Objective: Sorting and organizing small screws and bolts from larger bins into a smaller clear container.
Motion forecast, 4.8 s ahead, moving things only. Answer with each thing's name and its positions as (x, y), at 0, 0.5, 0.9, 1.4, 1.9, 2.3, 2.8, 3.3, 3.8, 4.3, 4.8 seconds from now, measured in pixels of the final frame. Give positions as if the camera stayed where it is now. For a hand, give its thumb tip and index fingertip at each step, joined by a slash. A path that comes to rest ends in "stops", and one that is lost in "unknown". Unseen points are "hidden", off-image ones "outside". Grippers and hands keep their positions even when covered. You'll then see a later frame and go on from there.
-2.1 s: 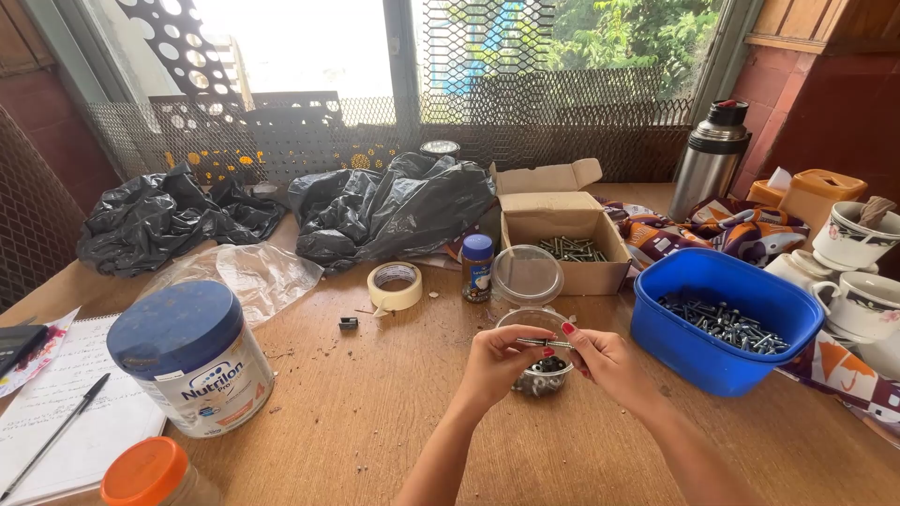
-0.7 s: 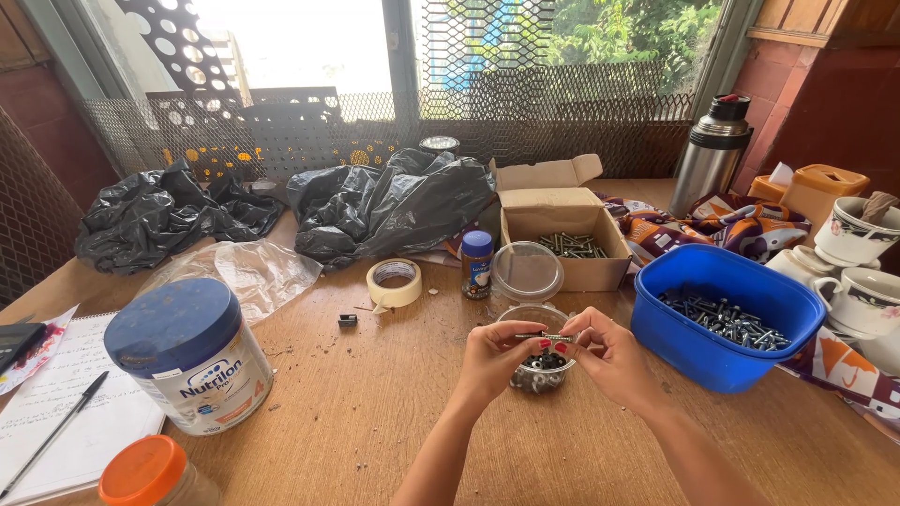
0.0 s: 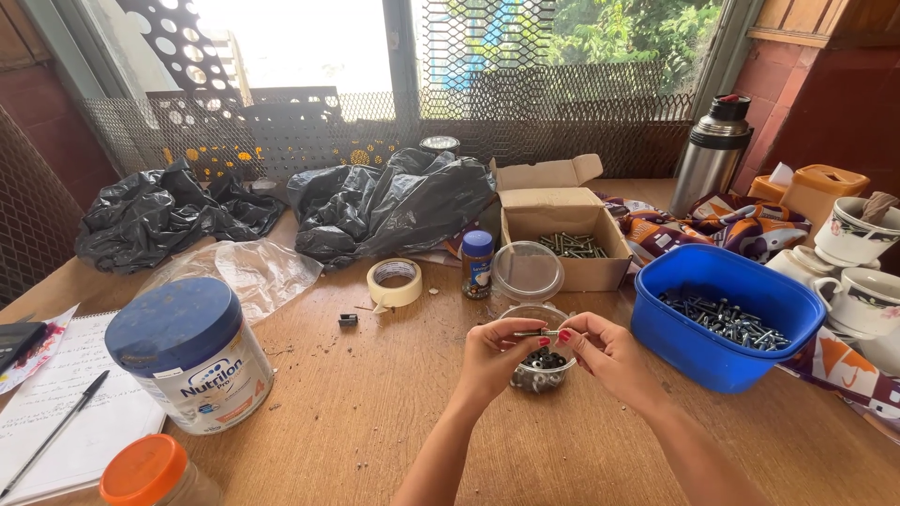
right hand: (561, 328)/(552, 335) (573, 314)/(566, 361) (566, 323)/(562, 348) (573, 313)/(566, 353) (564, 338)/(560, 330) (566, 336)/(561, 329) (569, 325)/(564, 348) (573, 316)/(579, 363) (563, 333)/(561, 336) (574, 316)/(584, 355) (563, 339)/(564, 332)

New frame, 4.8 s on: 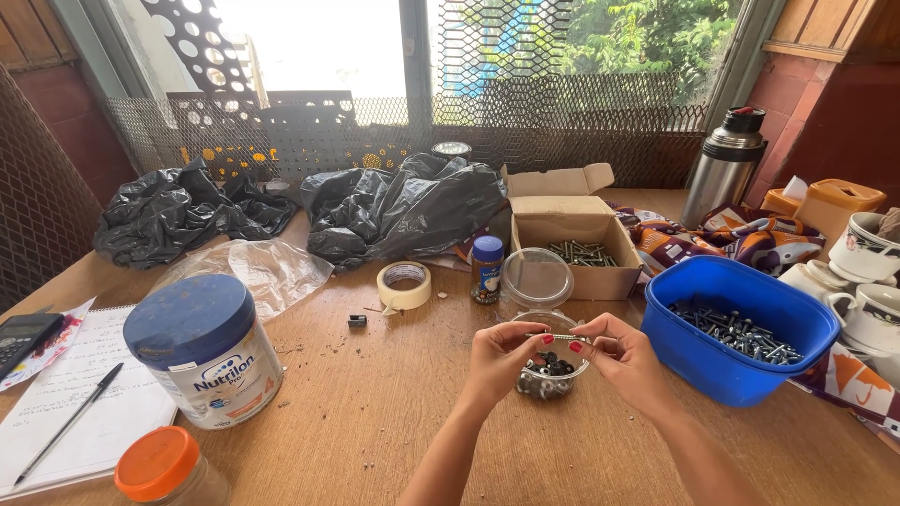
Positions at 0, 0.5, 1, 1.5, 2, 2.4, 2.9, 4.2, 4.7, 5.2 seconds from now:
right hand: (570, 348)/(572, 340) (584, 324)/(588, 365) (575, 340)/(574, 334) (586, 319)/(592, 363) (577, 336)/(568, 331) (584, 322)/(595, 361) (580, 339)/(566, 334) (582, 324)/(587, 367) (576, 333)/(573, 341) (585, 322)/(576, 365)

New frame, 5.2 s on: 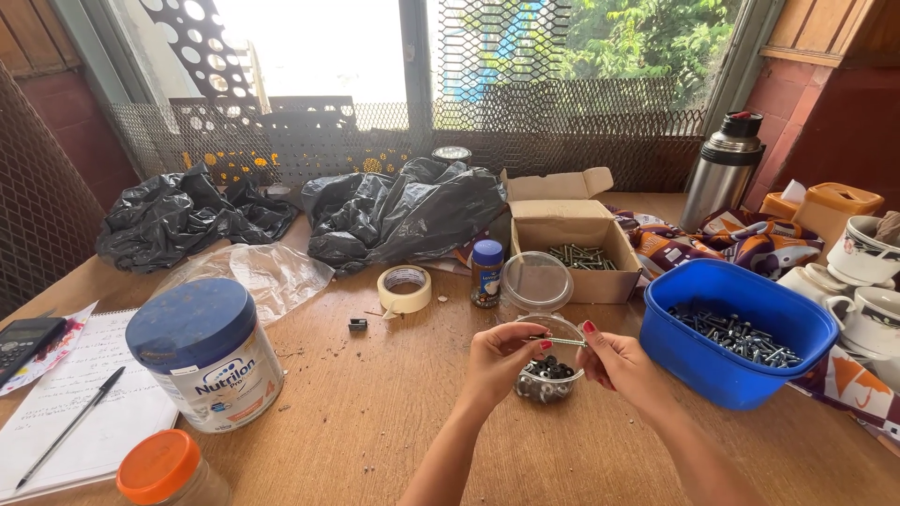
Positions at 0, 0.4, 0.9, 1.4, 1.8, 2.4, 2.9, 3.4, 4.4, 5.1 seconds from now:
long silver screw: (565, 342) (560, 336) (567, 340) (560, 334) (566, 338) (557, 336) (556, 333) (646, 297) hidden hidden
left hand: (546, 345)/(547, 330) (544, 339)/(544, 328) (549, 348)/(549, 331) (540, 334)/(540, 328) (547, 342)/(544, 330) (538, 331)/(538, 328) (531, 328)/(535, 325) (543, 351)/(542, 340) (563, 361)/(555, 359) (571, 368)/(560, 368)
right hand: (584, 326)/(576, 369) (575, 340)/(569, 344) (585, 324)/(591, 364) (574, 344)/(569, 334) (581, 327)/(586, 363) (575, 332)/(564, 347) (575, 339)/(570, 335) (659, 298)/(661, 291) (598, 250)/(603, 245) (593, 268)/(593, 267)

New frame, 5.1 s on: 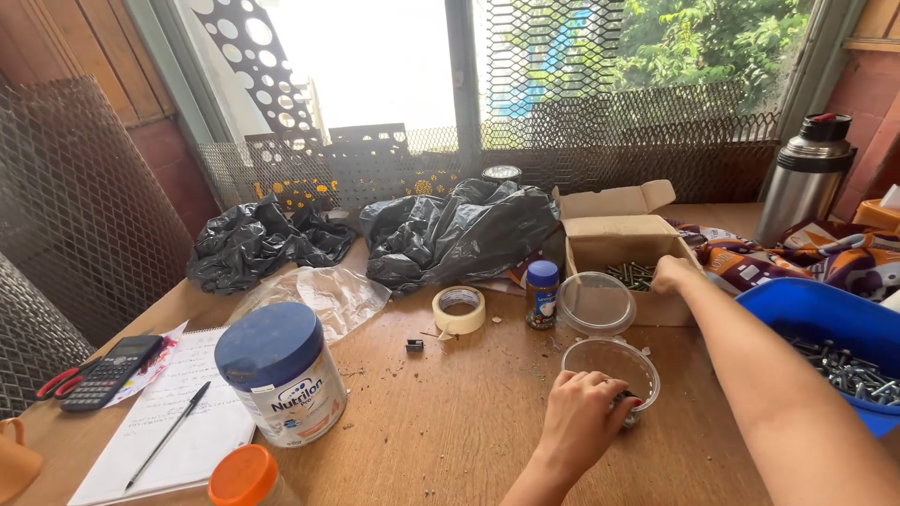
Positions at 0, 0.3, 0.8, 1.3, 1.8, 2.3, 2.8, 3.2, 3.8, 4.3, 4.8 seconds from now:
long silver screw: hidden (659, 262) (617, 357) (599, 355) (618, 353) (622, 350) (675, 294) (655, 276) hidden hidden hidden
left hand: (637, 399)/(624, 398) (631, 374)/(633, 372) (610, 371)/(609, 350) (607, 360)/(609, 353) (595, 353)/(593, 350) (601, 352)/(598, 350) (605, 353)/(600, 349) (609, 357)/(607, 355) (608, 358)/(607, 356) (610, 361)/(608, 361) (615, 363)/(611, 363)
right hand: (656, 288)/(657, 286) (668, 263)/(655, 260) (616, 359)/(600, 347) (622, 368)/(609, 353) (637, 355)/(639, 340) (643, 353)/(644, 345) (689, 302)/(703, 306) (655, 273)/(662, 274) (779, 356)/(782, 350) (807, 361)/(773, 339) (795, 321)/(791, 320)

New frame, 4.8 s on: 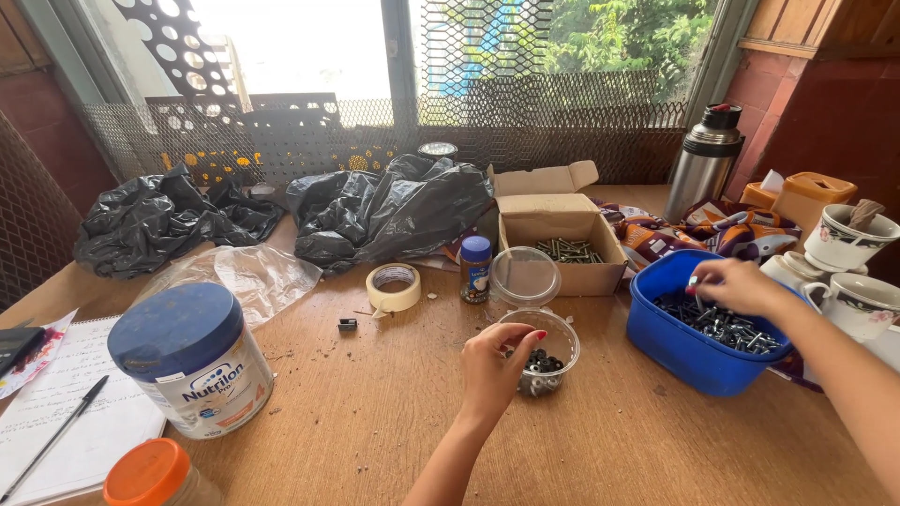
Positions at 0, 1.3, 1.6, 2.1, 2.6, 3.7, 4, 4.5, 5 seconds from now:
silver screw with black washer: hidden hidden hidden (710, 306) (641, 272) (542, 324) (543, 327) (541, 328) (549, 334)
left hand: (542, 334)/(539, 334) (544, 335)/(543, 338) (500, 305)/(531, 313) (506, 307)/(534, 321) (539, 330)/(544, 326) (532, 327)/(530, 326) (533, 329)/(531, 327) (531, 328)/(530, 328) (540, 333)/(539, 332)
right hand: (694, 288)/(691, 288) (658, 247)/(656, 239) (687, 320)/(688, 326) (715, 294)/(706, 299) (659, 261)/(647, 262) (557, 329)/(550, 311) (552, 339)/(552, 320) (547, 340)/(548, 318) (556, 316)/(563, 362)

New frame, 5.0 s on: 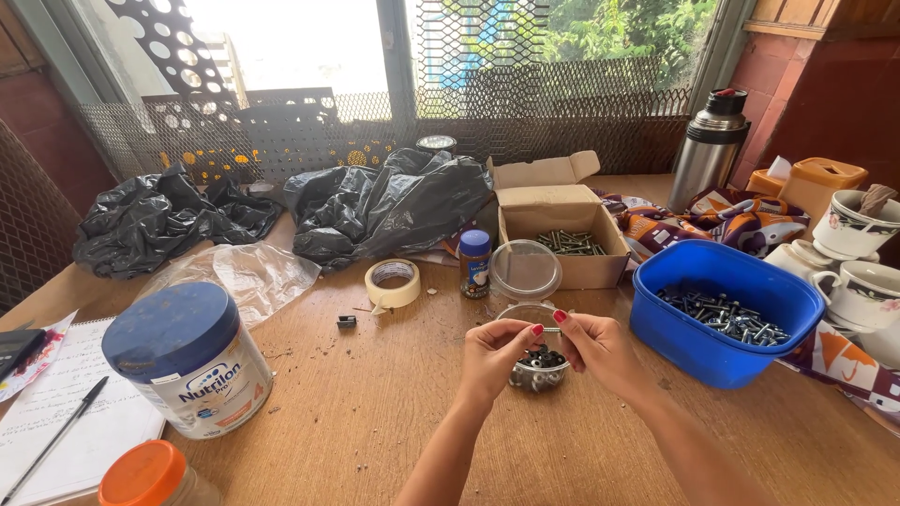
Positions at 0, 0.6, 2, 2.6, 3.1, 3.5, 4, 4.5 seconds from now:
right hand: (557, 311)/(565, 357) (553, 320)/(546, 329) (551, 316)/(544, 340) (555, 316)/(560, 357) (548, 329)/(545, 316) (556, 313)/(558, 354) (547, 330)/(546, 317) (553, 309)/(550, 348)

